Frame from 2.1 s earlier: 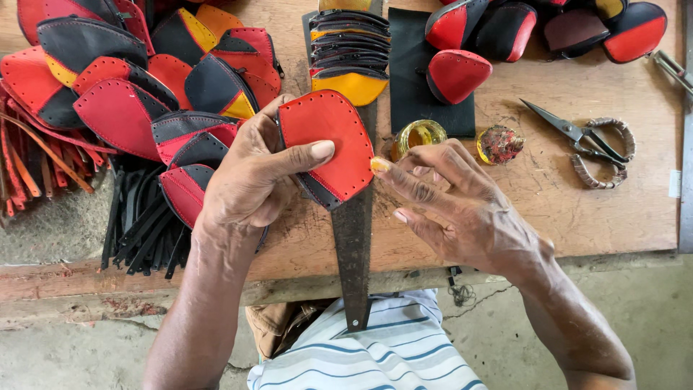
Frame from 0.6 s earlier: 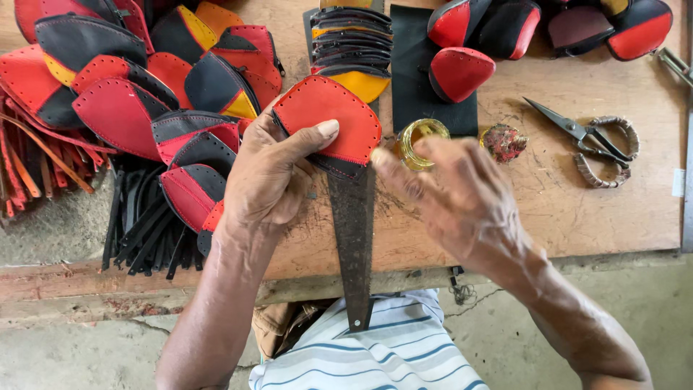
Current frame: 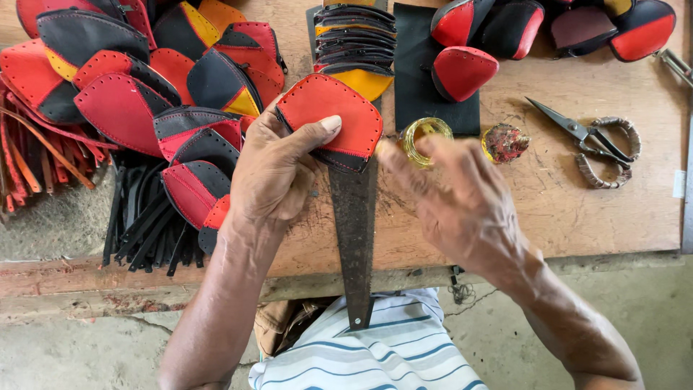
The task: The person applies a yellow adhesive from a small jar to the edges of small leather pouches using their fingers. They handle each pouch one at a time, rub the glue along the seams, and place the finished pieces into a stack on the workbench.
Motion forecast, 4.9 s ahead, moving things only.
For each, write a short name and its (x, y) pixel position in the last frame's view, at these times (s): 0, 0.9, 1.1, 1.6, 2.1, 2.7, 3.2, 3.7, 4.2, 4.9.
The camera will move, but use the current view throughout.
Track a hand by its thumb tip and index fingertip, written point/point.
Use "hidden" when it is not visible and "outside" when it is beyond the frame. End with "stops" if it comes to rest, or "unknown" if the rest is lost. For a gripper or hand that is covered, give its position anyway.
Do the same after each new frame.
red leather pouch with black corner: (330, 121) (355, 131) (361, 127) (379, 100) (380, 94) (361, 95) stops
orange-yellow leather pouch with black corner: hidden hidden hidden (315, 132) (315, 132) (315, 132) (315, 132) (315, 132) (294, 138) (302, 129)
left hand: (329, 119)/(327, 92) (357, 121)/(342, 104) (370, 109)/(361, 96) (387, 92)/(396, 78) (392, 98)/(394, 72) (362, 68)/(376, 47) (353, 90)/(370, 70) (306, 120)/(316, 93) (300, 169)/(301, 147) (252, 123)/(251, 117)
right hand: (420, 179)/(386, 160) (449, 192)/(442, 163) (467, 176)/(466, 151) (475, 159)/(476, 133) (470, 162)/(472, 134) (471, 162)/(471, 135) (462, 163)/(464, 136) (463, 167)/(462, 139) (445, 186)/(442, 139) (452, 178)/(440, 134)

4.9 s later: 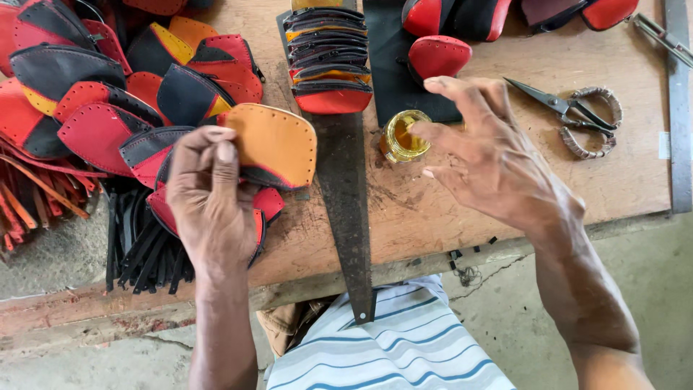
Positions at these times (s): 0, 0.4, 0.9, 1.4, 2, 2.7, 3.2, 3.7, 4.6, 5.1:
orange-yellow leather pouch with black corner: (271, 146) (309, 146) (308, 195) (337, 222) (334, 219) (327, 196) (329, 187) (328, 216) (361, 190) (362, 181)
left hand: (225, 142)/(225, 137) (312, 192)/(289, 144) (295, 199)/(303, 174) (343, 219)/(356, 193) (336, 210)/(350, 188) (328, 182)/(343, 155) (327, 176)/(337, 153) (330, 205)/(347, 183) (355, 191)/(366, 163) (353, 187)/(370, 160)
right hand: (432, 175)/(416, 133) (440, 181)/(426, 137) (443, 172)/(441, 152) (394, 277)/(385, 182) (385, 281)/(370, 229) (385, 212)/(361, 178) (401, 202)/(350, 198) (374, 213)/(350, 165) (431, 186)/(419, 139) (449, 180)/(444, 142)

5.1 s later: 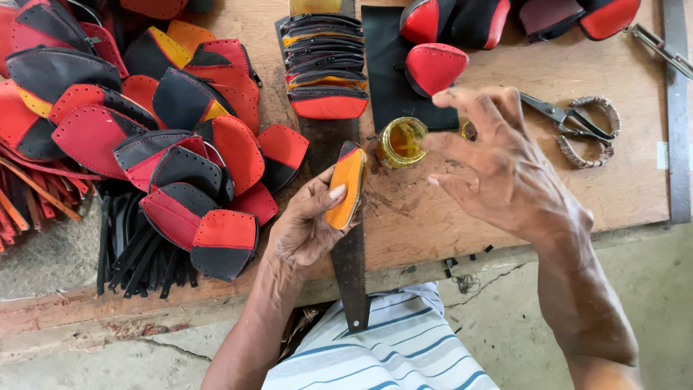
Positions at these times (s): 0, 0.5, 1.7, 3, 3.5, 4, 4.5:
orange-yellow leather pouch with black corner: (345, 186) (340, 193) (330, 179) (330, 168) (339, 175) (343, 170) (339, 166)
left hand: (339, 192)/(357, 164) (337, 196)/(355, 167) (319, 174)/(343, 166) (321, 177)/(337, 161) (332, 175)/(346, 160) (336, 179)/(352, 158) (332, 176)/(341, 154)
right hand: (436, 184)/(430, 146) (416, 249)/(415, 168) (386, 201)/(345, 194) (401, 205)/(388, 172) (420, 176)/(407, 151) (472, 158)/(505, 118) (384, 255)/(358, 193)

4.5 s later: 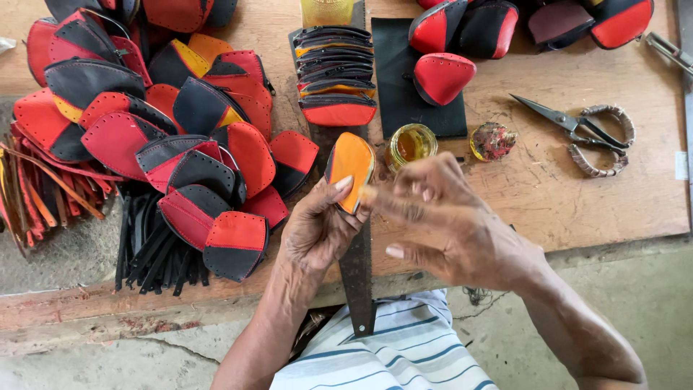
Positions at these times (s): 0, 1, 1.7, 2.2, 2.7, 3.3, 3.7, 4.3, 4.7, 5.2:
orange-yellow leather pouch with black corner: (350, 172) (344, 166) (350, 172) (330, 212) (330, 223) (330, 218) (327, 207) (326, 197) (326, 188) (322, 177)
left hand: (343, 182)/(352, 161) (336, 169)/(345, 164) (342, 179)/(358, 160) (330, 206)/(345, 185) (332, 218)/(352, 198) (329, 213)/(347, 190) (324, 202)/(338, 179) (322, 196)/(330, 167) (319, 190)/(320, 153) (314, 180)/(311, 143)
right hand: (392, 259)/(367, 197) (408, 193)/(365, 185) (413, 190)/(370, 172) (413, 217)/(393, 185) (419, 202)/(385, 186) (412, 209)/(391, 196) (412, 204)/(378, 192) (418, 202)/(378, 180) (427, 195)/(374, 174) (410, 235)/(369, 233)

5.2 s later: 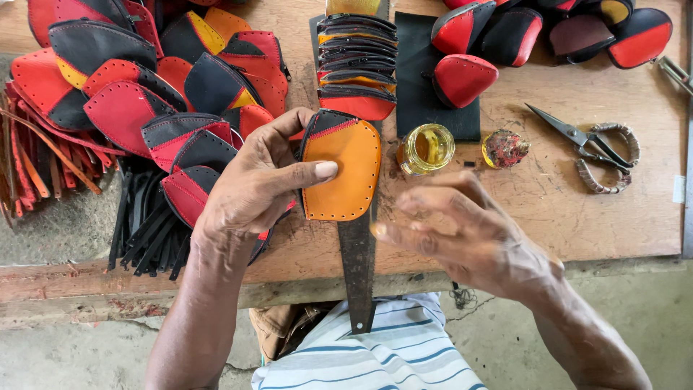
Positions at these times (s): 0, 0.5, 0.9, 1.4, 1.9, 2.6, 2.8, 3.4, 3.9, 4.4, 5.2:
orange-yellow leather pouch with black corner: (339, 166) (335, 158) (336, 153) (331, 139) (330, 135) (335, 122) (362, 137) (354, 146) (360, 191) (353, 204) (356, 204)
left hand: (332, 168)/(331, 130) (328, 162)/(326, 116) (330, 160)/(328, 112) (326, 153)/(320, 102) (327, 146)/(320, 95) (336, 144)/(319, 100) (354, 155)/(331, 125) (336, 158)/(331, 148) (357, 187)/(364, 161) (355, 199)/(367, 171) (354, 198)/(368, 168)
right hand: (419, 232)/(384, 227) (406, 231)/(384, 215) (413, 211)/(385, 176) (416, 210)/(375, 180) (414, 200)/(383, 169) (447, 199)/(445, 154) (453, 204)/(446, 157) (461, 191)/(445, 143) (466, 212)/(477, 164) (424, 237)/(412, 186) (419, 256)/(414, 176)

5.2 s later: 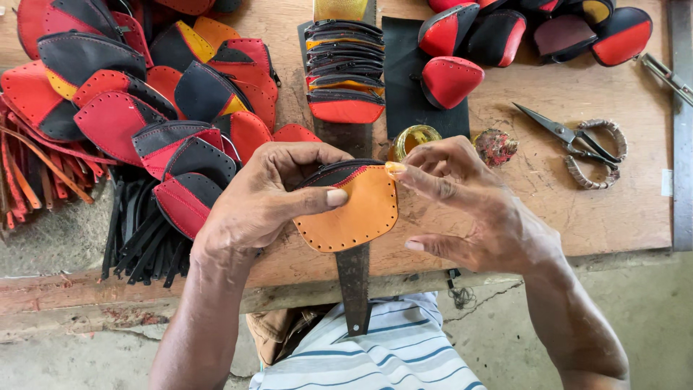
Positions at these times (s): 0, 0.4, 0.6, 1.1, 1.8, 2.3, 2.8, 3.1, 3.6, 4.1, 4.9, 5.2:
orange-yellow leather pouch with black corner: (345, 205) (339, 195) (336, 190) (340, 188) (335, 167) (329, 162) (331, 161) (332, 160) (318, 135) (319, 129) (315, 120) (362, 121)
left hand: (343, 199)/(357, 170) (331, 187)/(344, 157) (327, 183)/(336, 151) (331, 186)/(331, 151) (320, 172)/(313, 133) (316, 163)/(306, 128) (318, 165)/(313, 125) (322, 164)/(319, 120) (311, 148)/(305, 105) (315, 143)/(302, 105) (308, 135)/(300, 98) (349, 130)/(340, 111)
right hand: (410, 254)/(400, 175) (409, 255)/(392, 180) (411, 254)/(395, 190) (403, 241)/(394, 166) (399, 220)/(380, 164) (398, 225)/(381, 202) (410, 202)/(384, 191) (431, 184)/(383, 160) (413, 187)/(371, 176) (404, 187)/(368, 176) (405, 206)/(377, 192) (451, 178)/(450, 161)

